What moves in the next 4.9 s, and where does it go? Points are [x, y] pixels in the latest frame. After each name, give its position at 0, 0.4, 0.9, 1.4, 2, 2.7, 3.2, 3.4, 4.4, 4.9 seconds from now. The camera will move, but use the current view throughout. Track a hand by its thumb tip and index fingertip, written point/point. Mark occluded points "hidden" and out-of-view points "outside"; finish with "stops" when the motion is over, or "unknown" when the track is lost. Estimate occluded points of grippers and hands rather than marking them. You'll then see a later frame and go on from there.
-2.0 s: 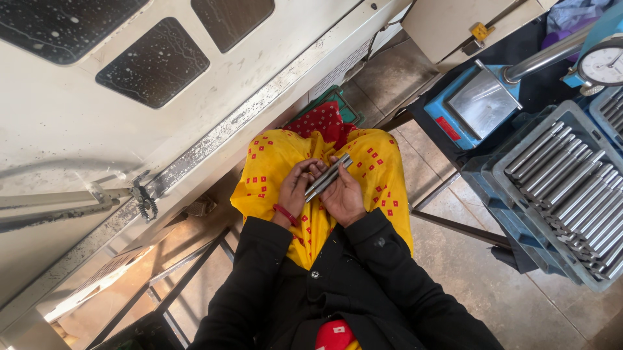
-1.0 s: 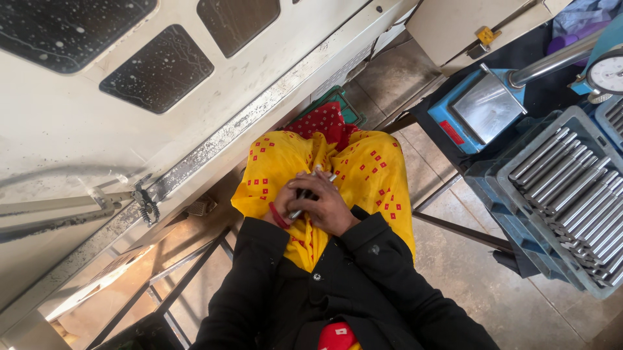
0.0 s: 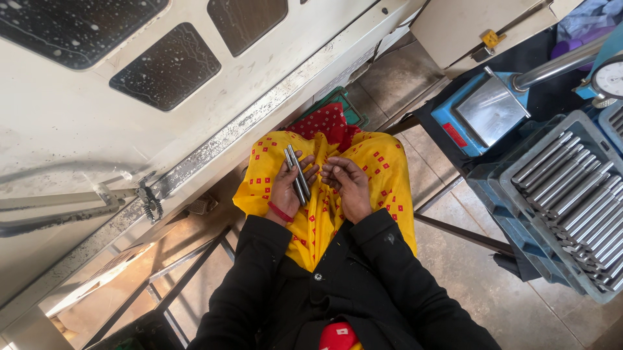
short steel rod: [294, 177] [294, 176] [294, 174] [299, 174] [311, 192] [315, 188] [313, 189] [314, 190] [295, 171] [187, 171]
short steel rod: [299, 172] [299, 174] [300, 170] [306, 173] [315, 196] [322, 189] [320, 190] [321, 191] [321, 177] [341, 170]
left hand: [294, 165]/[300, 152] [288, 162]/[299, 151] [287, 162]/[297, 150] [285, 161]/[305, 150] [310, 178]/[326, 175] [319, 181]/[329, 186] [319, 181]/[328, 187] [319, 181]/[329, 187] [305, 170]/[314, 169] [198, 158]/[196, 155]
right hand: [337, 167]/[331, 160] [324, 173]/[319, 166] [303, 195]/[307, 181] [308, 199]/[305, 192] [326, 184]/[321, 173] [332, 172]/[327, 152] [330, 174]/[323, 152] [330, 173]/[322, 153] [336, 161]/[327, 165] [330, 171]/[336, 177]

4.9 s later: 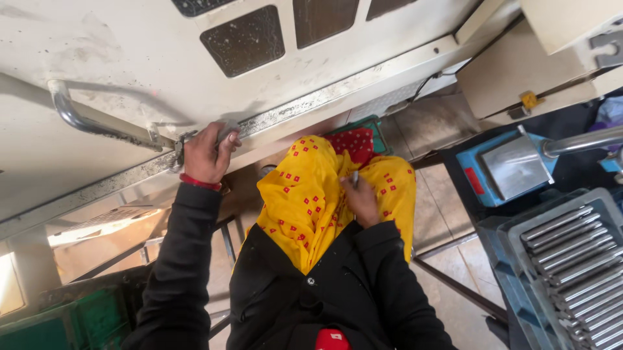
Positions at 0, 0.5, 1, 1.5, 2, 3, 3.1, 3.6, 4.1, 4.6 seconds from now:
short steel rod: [220, 139] [224, 132] [224, 135] [220, 144] [217, 160] outside outside outside outside outside
short steel rod: [354, 180] hidden hidden hidden [282, 198] [44, 133] [48, 128] [131, 136] [119, 148] [124, 146]
cream sliding machine door with white handle: [44, 156] [44, 156] [44, 156] [44, 156] [44, 156] [44, 156] [44, 156] outside outside outside
left hand: [233, 129]/[232, 127] [232, 132]/[230, 125] [232, 137]/[229, 129] [226, 152]/[216, 142] [221, 165]/[215, 155] outside outside outside outside outside
right hand: [344, 178]/[348, 186] [331, 204]/[343, 208] [334, 211]/[343, 202] [328, 211]/[317, 198] [279, 205]/[277, 200] [12, 138]/[42, 151] [23, 143]/[54, 153] [113, 153]/[127, 156] [90, 170]/[112, 169] [98, 168]/[116, 167]

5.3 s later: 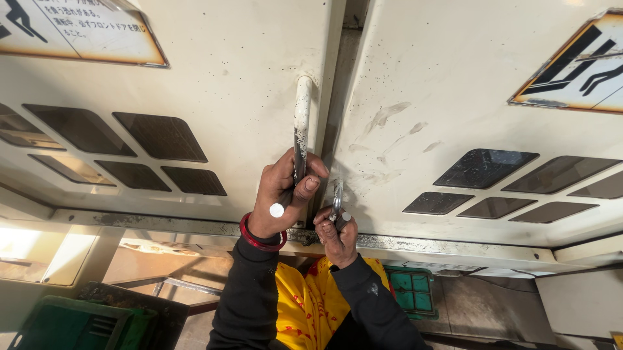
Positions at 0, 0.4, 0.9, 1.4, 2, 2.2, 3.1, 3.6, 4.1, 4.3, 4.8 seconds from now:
cream sliding machine door with white handle: [190, 112] [187, 113] [176, 110] [173, 108] [173, 108] [173, 106] [175, 104] [176, 100] stops
left hand: [317, 179]/[319, 170] [318, 181]/[317, 175] [307, 175]/[305, 173] [304, 173]/[303, 170] [303, 171]/[302, 168] [302, 171]/[303, 166] [305, 171]/[304, 162] [307, 171]/[305, 162] [305, 175]/[304, 159] [306, 175]/[304, 157] [310, 174]/[307, 155]

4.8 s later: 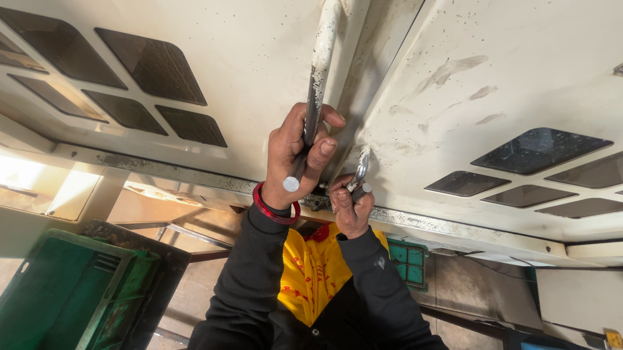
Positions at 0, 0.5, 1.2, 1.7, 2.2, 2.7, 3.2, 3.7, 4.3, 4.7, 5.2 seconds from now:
short steel rod: [297, 170] [299, 172] [298, 174] [293, 171] [293, 169] [284, 178] [283, 174] [287, 170] stops
short steel rod: [361, 192] [362, 192] [359, 190] [352, 188] [350, 186] [347, 191] [348, 191] stops
cream sliding machine door with white handle: [183, 44] [185, 45] [198, 50] [259, 80] [267, 81] [234, 56] [207, 49] [202, 45] [199, 44] [194, 44] [191, 46]
left hand: [337, 141]/[333, 118] [341, 138]/[334, 117] [339, 136]/[332, 120] [334, 132]/[324, 116] [333, 131]/[319, 115] [321, 135]/[311, 117] [321, 134]/[312, 115] [325, 132]/[314, 115] [323, 131]/[315, 112] [323, 132]/[313, 112] [325, 130]/[315, 108]
right hand: [342, 192]/[336, 188] [343, 191]/[337, 187] [340, 191]/[333, 187] [335, 185]/[329, 183] [332, 182]/[329, 181] [329, 188]/[325, 184] [329, 185]/[324, 182] stops

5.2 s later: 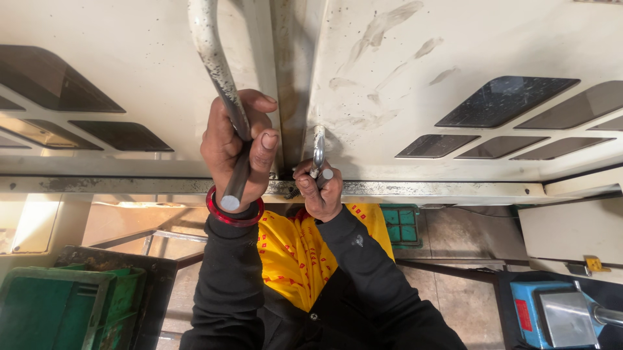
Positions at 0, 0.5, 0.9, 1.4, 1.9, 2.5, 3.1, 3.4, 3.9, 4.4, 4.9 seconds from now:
short steel rod: [237, 179] [239, 176] [244, 173] [249, 171] [247, 170] [235, 161] [216, 164] [203, 169] stops
cream sliding machine door with white handle: [78, 53] [78, 55] [91, 55] [98, 61] [95, 56] [86, 58] [58, 63] [43, 67] [36, 67] stops
left hand: [273, 129]/[260, 103] [274, 128]/[261, 109] [279, 125]/[266, 104] [286, 124]/[272, 100] [285, 124]/[273, 102] [269, 129]/[275, 104] [248, 120]/[247, 104] [233, 119]/[230, 103] stops

